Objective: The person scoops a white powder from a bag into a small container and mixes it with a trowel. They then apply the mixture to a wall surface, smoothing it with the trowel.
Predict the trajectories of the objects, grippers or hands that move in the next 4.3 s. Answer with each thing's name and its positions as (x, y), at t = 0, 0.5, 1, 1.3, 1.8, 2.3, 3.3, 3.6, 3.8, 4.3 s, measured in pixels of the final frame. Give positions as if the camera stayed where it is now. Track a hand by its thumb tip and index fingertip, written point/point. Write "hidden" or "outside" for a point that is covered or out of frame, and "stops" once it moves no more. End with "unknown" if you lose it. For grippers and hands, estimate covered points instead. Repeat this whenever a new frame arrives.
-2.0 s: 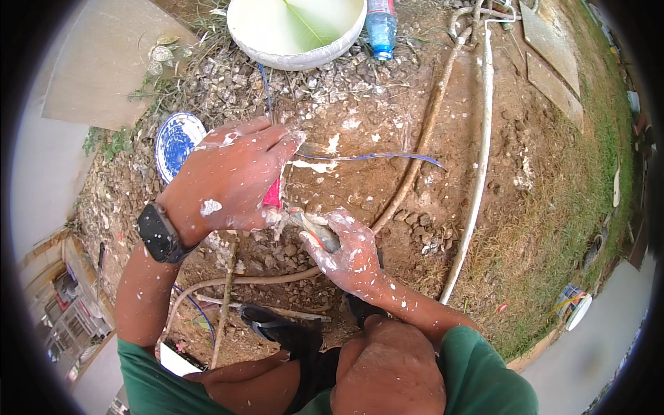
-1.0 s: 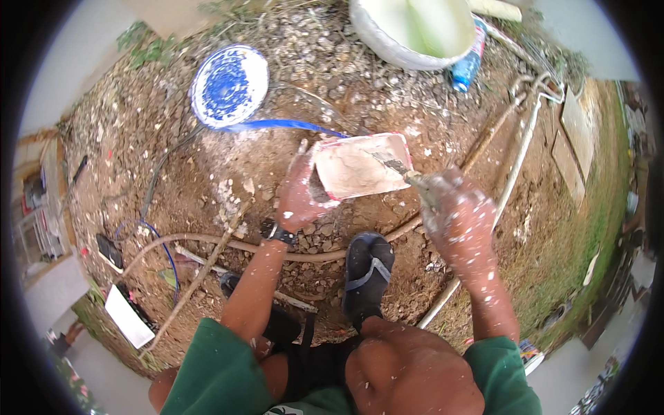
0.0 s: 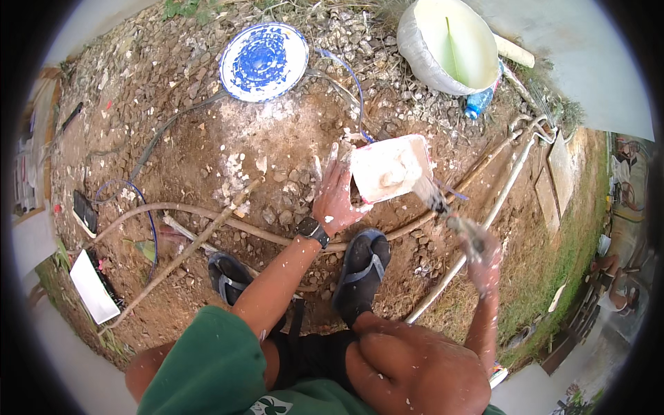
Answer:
small pink plastic container: (391, 168) (398, 172) (398, 173) (398, 171) (394, 174) (396, 173) (400, 167) (395, 160) (395, 150) (407, 164)
small metal trowel: (448, 213) (405, 190) (414, 178) (397, 181) (398, 165) (401, 156) (404, 137) (450, 131) (468, 164) (448, 185)
left hand: (368, 205)/(346, 156) (378, 214)/(353, 176) (380, 214)/(359, 178) (380, 214)/(360, 175) (382, 211)/(362, 171) (382, 211)/(363, 171) (388, 201)/(359, 158) (387, 192)/(359, 135) (388, 180)/(360, 121) (395, 197)/(376, 142)
right hand: (459, 235)/(457, 221) (418, 199)/(416, 188) (423, 185)/(425, 174) (398, 181)/(407, 173) (393, 157)/(403, 148) (396, 156)/(408, 142) (416, 138)/(421, 114) (449, 131)/(458, 113) (472, 164)/(479, 160) (450, 196)/(458, 185)

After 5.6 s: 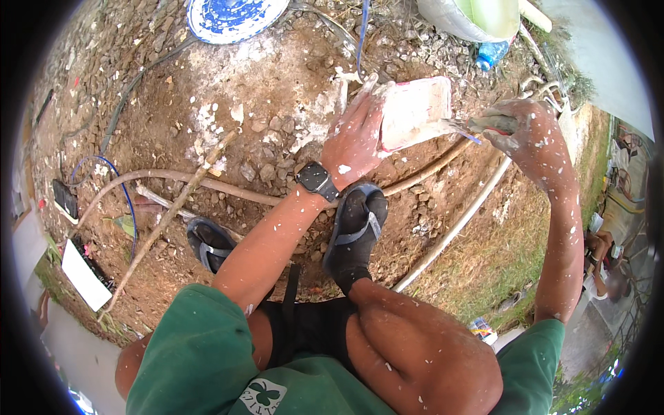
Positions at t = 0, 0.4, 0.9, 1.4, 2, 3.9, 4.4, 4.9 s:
small pink plastic container: (416, 113) (428, 124) (432, 127) (407, 115) (413, 110) (430, 120) (429, 119) (424, 118)
small metal trowel: (472, 124) (455, 116) (453, 118) (479, 138) (487, 175) (454, 112) (450, 102) (463, 100)
left hand: (388, 148)/(385, 91) (398, 158)/(415, 142) (396, 157)/(411, 138) (390, 156)/(362, 104) (401, 150)/(366, 93) (402, 166)/(411, 136) (406, 167)/(414, 129) (402, 164)/(395, 122)
right hand: (492, 133)/(493, 111) (451, 112)/(458, 94) (447, 128)/(450, 93) (500, 161)/(494, 139) (491, 211)/(497, 193) (455, 118)/(464, 110) (452, 120)/(459, 98) (468, 84)/(471, 79)

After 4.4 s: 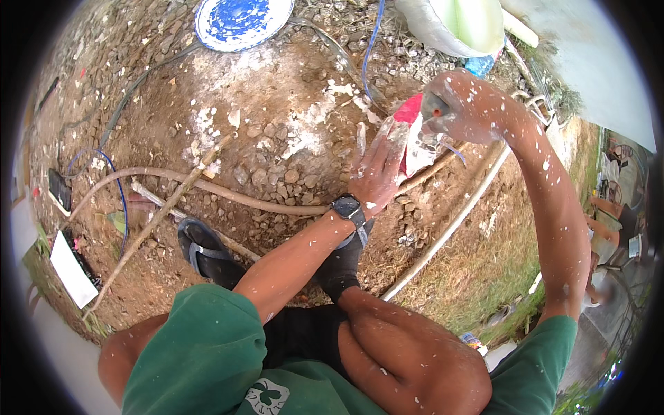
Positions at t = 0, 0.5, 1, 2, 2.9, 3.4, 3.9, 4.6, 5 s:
small pink plastic container: (415, 131) (410, 130) (400, 123) (401, 125) stops
small metal trowel: (434, 112) (448, 113) (457, 178) (442, 170) (437, 135) (449, 123) (443, 115) (436, 116) (412, 126)
left hand: (393, 177)/(400, 140) (389, 174)/(382, 134) (385, 163)/(351, 109) (375, 173)/(352, 129) (374, 178)/(360, 135) (383, 180)/(364, 137) stops
right hand: (436, 129)/(443, 109) (452, 97)/(456, 92) (480, 199)/(476, 179) (457, 187)/(451, 170) (441, 129)/(456, 118) (450, 125)/(464, 120) (441, 115)/(454, 111) (439, 107)/(454, 104) (417, 130)/(425, 121)

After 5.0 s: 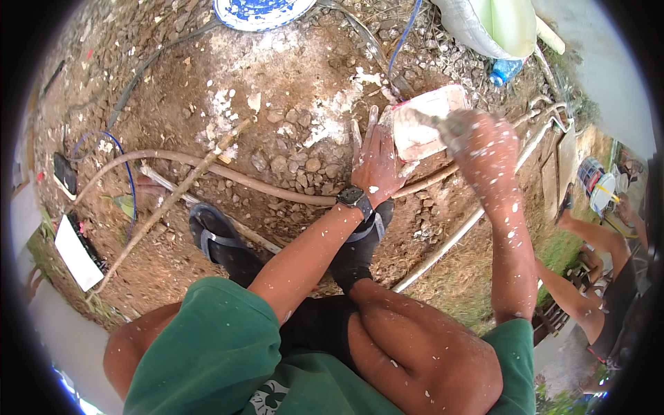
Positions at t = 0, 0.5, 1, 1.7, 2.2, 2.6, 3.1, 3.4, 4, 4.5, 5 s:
small metal trowel: (442, 124) (441, 137) (472, 132) (453, 134) (437, 143) (461, 147) (451, 133) (460, 138) (436, 144) (448, 149) (445, 141)
right hand: (447, 128)/(455, 121) (449, 139)/(460, 127) (472, 130)/(486, 128) (453, 137)/(472, 131) (442, 151)/(456, 143) (464, 145)/(476, 141) (458, 134)/(472, 126) (465, 139)/(480, 132) (447, 152)/(451, 146) (445, 150)/(456, 144) (444, 138)/(455, 135)

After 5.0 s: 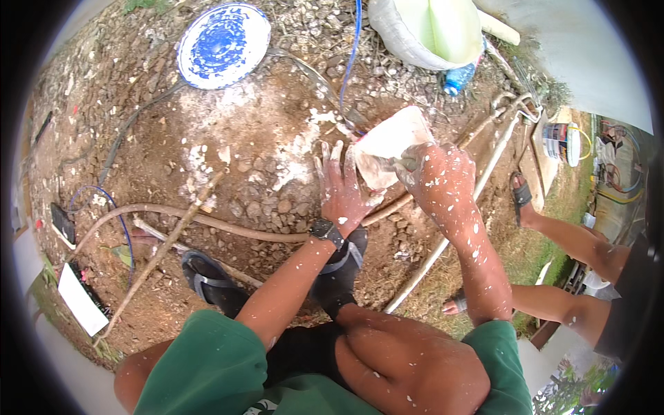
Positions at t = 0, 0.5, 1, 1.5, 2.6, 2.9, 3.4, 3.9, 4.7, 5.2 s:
small metal trowel: (400, 164) (415, 160) (418, 154) (429, 131) (417, 143) (408, 159) (420, 140) (410, 146) (406, 148) (417, 142)
left hand: (381, 192)/(346, 151) (374, 196)/(341, 153) (379, 193)/(350, 152) (375, 193)/(349, 150) (374, 193)/(345, 149) (369, 199)/(346, 162) (364, 196)/(349, 161) (367, 197)/(349, 160) (372, 194)/(356, 158) (365, 190)/(351, 161)
right hand: (399, 162)/(409, 157) (414, 157)/(426, 156) (420, 156)/(434, 147) (422, 133)/(438, 132) (420, 143)/(433, 136) (410, 155)/(423, 149) (416, 149)/(432, 142) (408, 145)/(422, 135) (414, 143)/(427, 130) (420, 148)/(423, 140)

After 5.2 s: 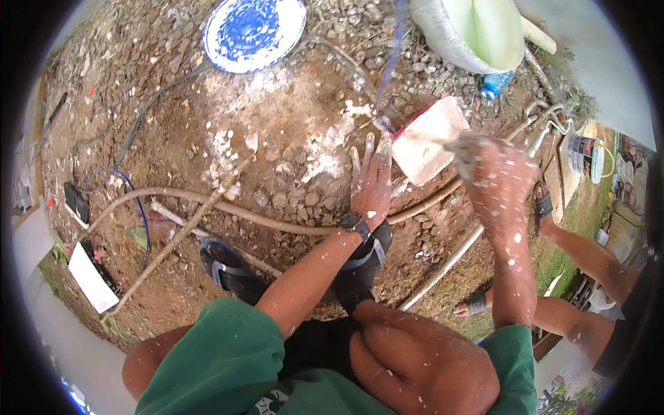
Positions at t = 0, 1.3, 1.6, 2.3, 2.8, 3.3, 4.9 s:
small metal trowel: (453, 146) (444, 134) (446, 132) (469, 122) (457, 145) (460, 150) (445, 154)
left hand: (393, 187)/(382, 156) (405, 194)/(393, 156) (398, 185)/(390, 150) (396, 194)/(388, 154) (399, 193)/(390, 152) (402, 196)/(392, 155) (403, 189)/(379, 138)
right hand: (456, 153)/(460, 146) (446, 141)/(442, 135) (466, 140)/(462, 125) (474, 132)/(476, 115) (477, 141)/(479, 136) (467, 152)/(473, 142) (447, 169)/(452, 151)

